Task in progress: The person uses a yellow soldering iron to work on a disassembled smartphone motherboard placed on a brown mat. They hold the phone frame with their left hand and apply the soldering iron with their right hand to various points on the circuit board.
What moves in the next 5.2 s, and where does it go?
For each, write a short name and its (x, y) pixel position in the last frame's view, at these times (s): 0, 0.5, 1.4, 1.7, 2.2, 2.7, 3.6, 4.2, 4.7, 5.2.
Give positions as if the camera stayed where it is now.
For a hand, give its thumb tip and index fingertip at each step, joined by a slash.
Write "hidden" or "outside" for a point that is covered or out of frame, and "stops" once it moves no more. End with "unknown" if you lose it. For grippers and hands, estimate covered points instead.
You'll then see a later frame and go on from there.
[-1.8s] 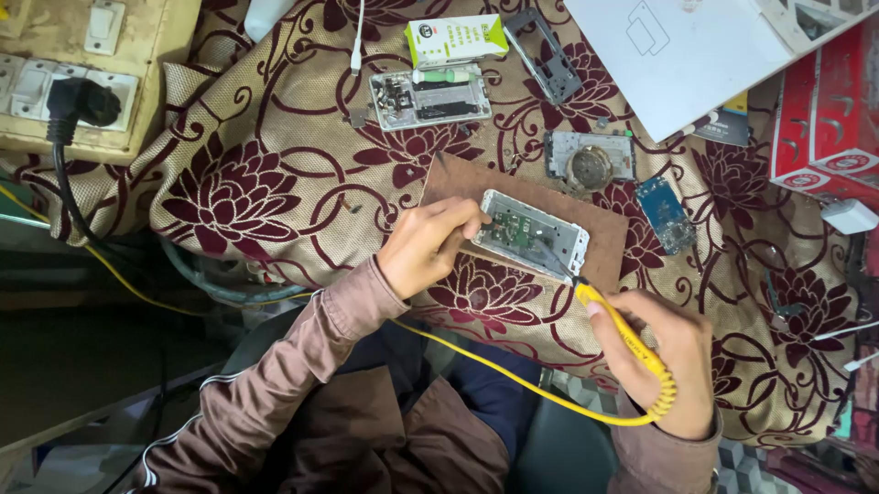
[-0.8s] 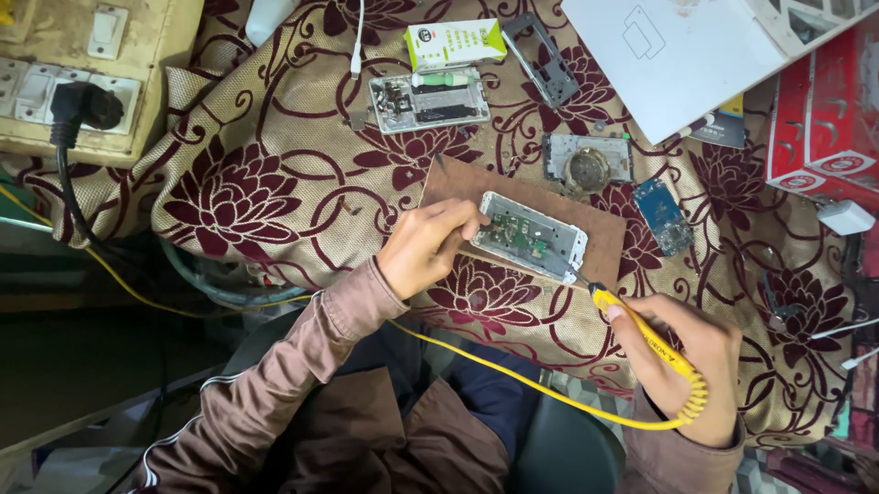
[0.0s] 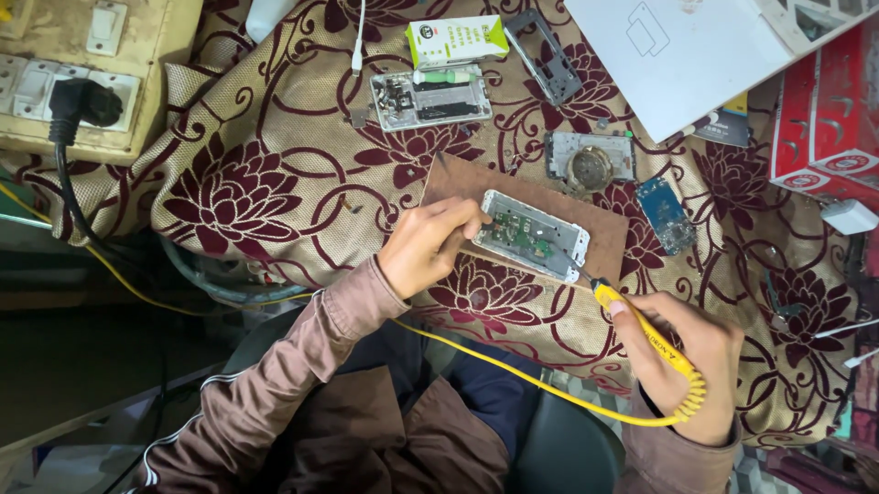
yellow soldering iron: (632, 318) (622, 317) (625, 318) (624, 318) (631, 314) (630, 313) (629, 313) (628, 315) (657, 305) (609, 308)
right hand: (621, 304)/(628, 301) (612, 304)/(621, 306) (610, 305)/(619, 307) (608, 313)/(615, 304) (621, 297)/(631, 312) (618, 298)/(628, 316) (621, 295)/(631, 315) (613, 307)/(620, 311) (647, 294)/(652, 294) (599, 294)/(603, 292)

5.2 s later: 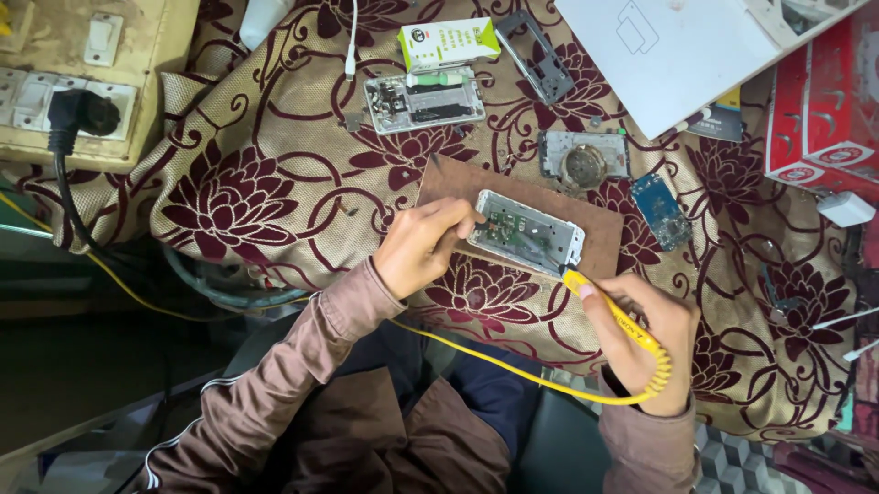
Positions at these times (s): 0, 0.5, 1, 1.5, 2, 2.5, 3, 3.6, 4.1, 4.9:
yellow soldering iron: (602, 303) (582, 301) (579, 302) (587, 296) (581, 301) (593, 294) (586, 299) (602, 292) (603, 295) (596, 297)
right hand: (592, 290)/(595, 288) (573, 287)/(579, 291) (564, 296)/(574, 290) (577, 283)/(591, 312) (563, 299)/(568, 290) (588, 276)/(603, 306) (567, 293)/(577, 287) (594, 281)/(597, 299) (592, 283)/(599, 289) (580, 291)/(584, 289)

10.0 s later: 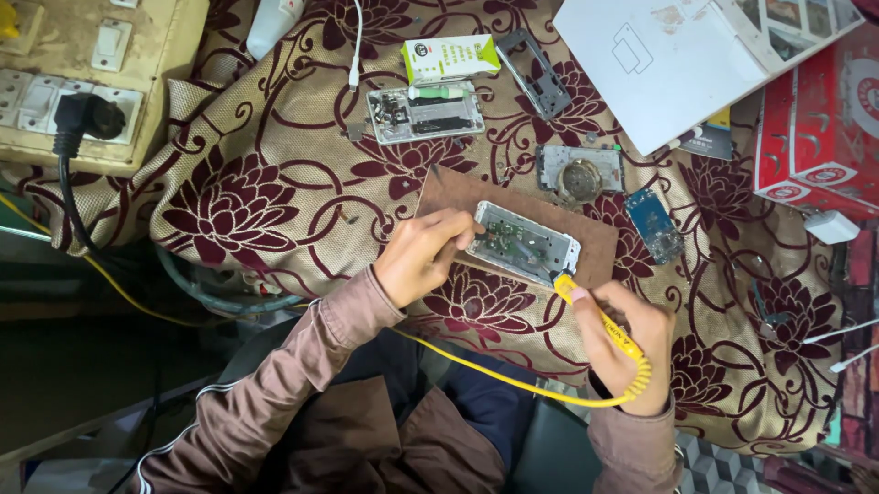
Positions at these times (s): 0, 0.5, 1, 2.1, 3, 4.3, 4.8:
right hand: (579, 292)/(586, 307) (561, 306)/(573, 300) (576, 296)/(582, 304) (574, 289)/(584, 315) (574, 293)/(589, 320) (575, 297)/(580, 291) (580, 291)/(583, 297)

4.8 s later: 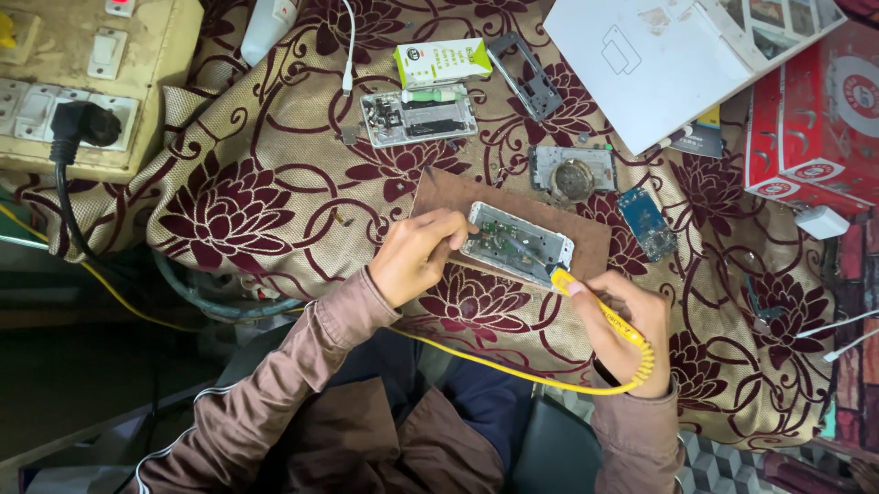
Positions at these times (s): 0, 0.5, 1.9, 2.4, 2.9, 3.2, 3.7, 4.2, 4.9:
right hand: (573, 289)/(576, 295) (575, 289)/(578, 297) (569, 287)/(572, 296) (562, 293)/(565, 299) (557, 293)/(562, 298) (556, 297)/(559, 297) (555, 298)/(561, 298) (554, 298)/(560, 298) (561, 287)/(571, 307)

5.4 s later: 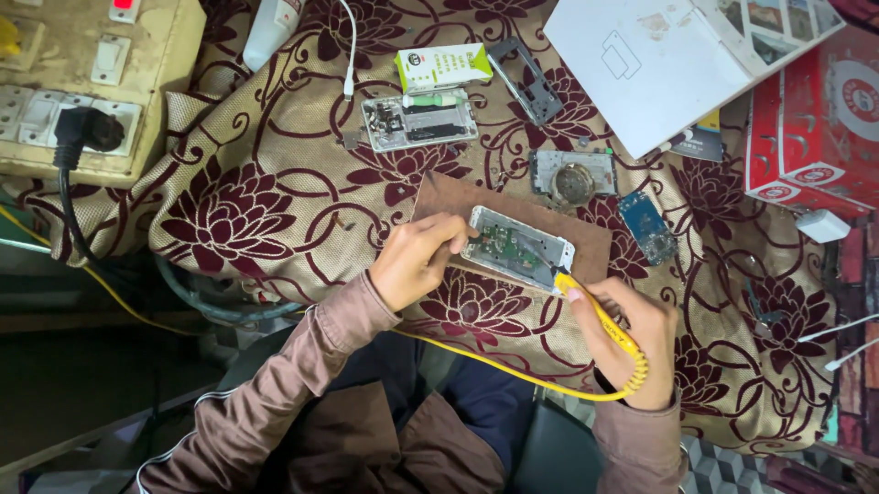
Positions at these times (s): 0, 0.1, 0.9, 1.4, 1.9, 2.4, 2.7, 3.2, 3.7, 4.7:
right hand: (577, 293)/(583, 293) (581, 295)/(588, 297) (583, 298)/(591, 303) (580, 299)/(587, 303) (586, 303)/(593, 307) (580, 302)/(588, 313) (577, 300)/(587, 315) (574, 309)/(579, 311) (598, 299)/(604, 310) (583, 301)/(589, 310)

